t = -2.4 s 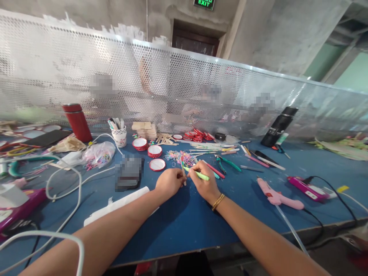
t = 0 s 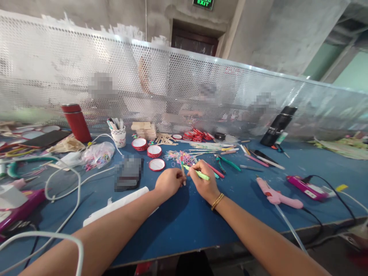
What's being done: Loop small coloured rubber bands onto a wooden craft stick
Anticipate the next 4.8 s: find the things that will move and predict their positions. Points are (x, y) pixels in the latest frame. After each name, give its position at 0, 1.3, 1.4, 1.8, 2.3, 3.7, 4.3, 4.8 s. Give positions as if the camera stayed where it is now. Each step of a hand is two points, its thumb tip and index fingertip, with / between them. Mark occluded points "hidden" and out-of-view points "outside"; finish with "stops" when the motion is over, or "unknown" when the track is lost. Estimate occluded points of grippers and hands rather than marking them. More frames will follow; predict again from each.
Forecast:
light green marker: (197, 172) (197, 172) (197, 172) (196, 173) (200, 171) (201, 165) (202, 162) (203, 166)
right hand: (191, 168)/(193, 172) (191, 169)/(193, 173) (191, 169)/(193, 173) (190, 170)/(193, 173) (193, 166)/(195, 170) (206, 165)/(207, 167) (203, 163)/(208, 165) (195, 156)/(193, 153)

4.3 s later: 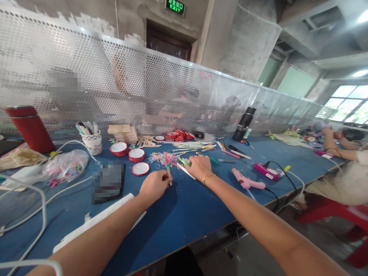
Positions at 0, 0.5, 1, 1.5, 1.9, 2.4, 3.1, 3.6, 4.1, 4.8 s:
white marker with green end: (186, 172) (186, 172) (186, 172) (186, 172) (186, 172) (186, 172) (186, 172) (183, 167) (179, 163) (224, 185)
right hand: (187, 164)/(191, 164) (179, 157)/(177, 154) (176, 153)/(177, 154) (185, 165)/(182, 164) (182, 163)/(181, 164) (183, 168)/(179, 165) (173, 158)/(174, 155) (191, 166)/(191, 165) (176, 170)/(180, 171) (217, 191)/(212, 183)

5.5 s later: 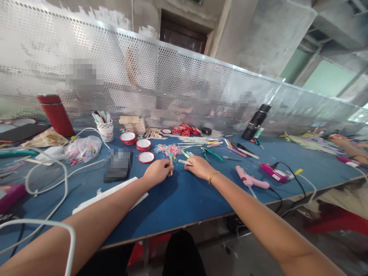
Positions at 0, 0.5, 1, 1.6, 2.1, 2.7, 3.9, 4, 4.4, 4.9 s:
wooden craft stick with coloured stripes: (171, 163) (171, 163) (171, 162) (168, 157) (162, 152) (170, 154) (169, 153) (168, 155) (161, 146) (169, 146)
white marker with green end: (185, 162) (183, 167) (236, 200) (196, 156) (179, 157) (190, 156) (198, 152) (195, 153) (193, 156) (190, 162)
left hand: (174, 166)/(171, 173) (173, 166)/(172, 172) (173, 167)/(172, 172) (171, 160)/(172, 163) (174, 160)/(170, 156) (177, 155)/(174, 163) (173, 157)/(175, 161) (172, 158)/(174, 162) (164, 147)/(166, 152) (168, 151)/(167, 157)
right hand: (186, 167)/(188, 169) (186, 170)/(188, 171) (231, 215)/(234, 214) (195, 158)/(194, 164) (182, 161)/(179, 161) (190, 152)/(187, 155) (192, 158)/(191, 151) (193, 159)/(191, 154) (188, 158)/(185, 156) (183, 167)/(181, 163)

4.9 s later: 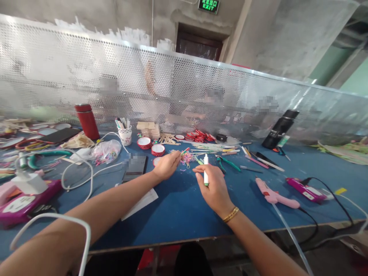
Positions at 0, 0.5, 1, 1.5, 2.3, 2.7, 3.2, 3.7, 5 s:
wooden craft stick with coloured stripes: (183, 152) (169, 128) (170, 113) (173, 118) (205, 154) (188, 144) (193, 149) (188, 168) (186, 164)
white marker with green end: (206, 170) (202, 175) (152, 180) (173, 196) (230, 190) (224, 175) (220, 155) (205, 168) (200, 171)
white paper sheet: (138, 202) (138, 202) (137, 198) (150, 213) (150, 232) stops
left hand: (182, 157)/(181, 162) (171, 133)/(174, 137) (173, 118)/(177, 119) (175, 124)/(179, 124) (205, 156)/(205, 159) (190, 146)/(192, 149) (197, 151)/(199, 154) (197, 170)/(193, 171) (192, 168)/(189, 173)
right hand: (198, 174)/(196, 170) (188, 179)/(191, 172) (152, 188)/(148, 180) (173, 205)/(167, 200) (216, 193)/(217, 189) (215, 177)/(210, 172) (223, 150)/(212, 146) (199, 165)/(200, 164) (193, 167)/(194, 170)

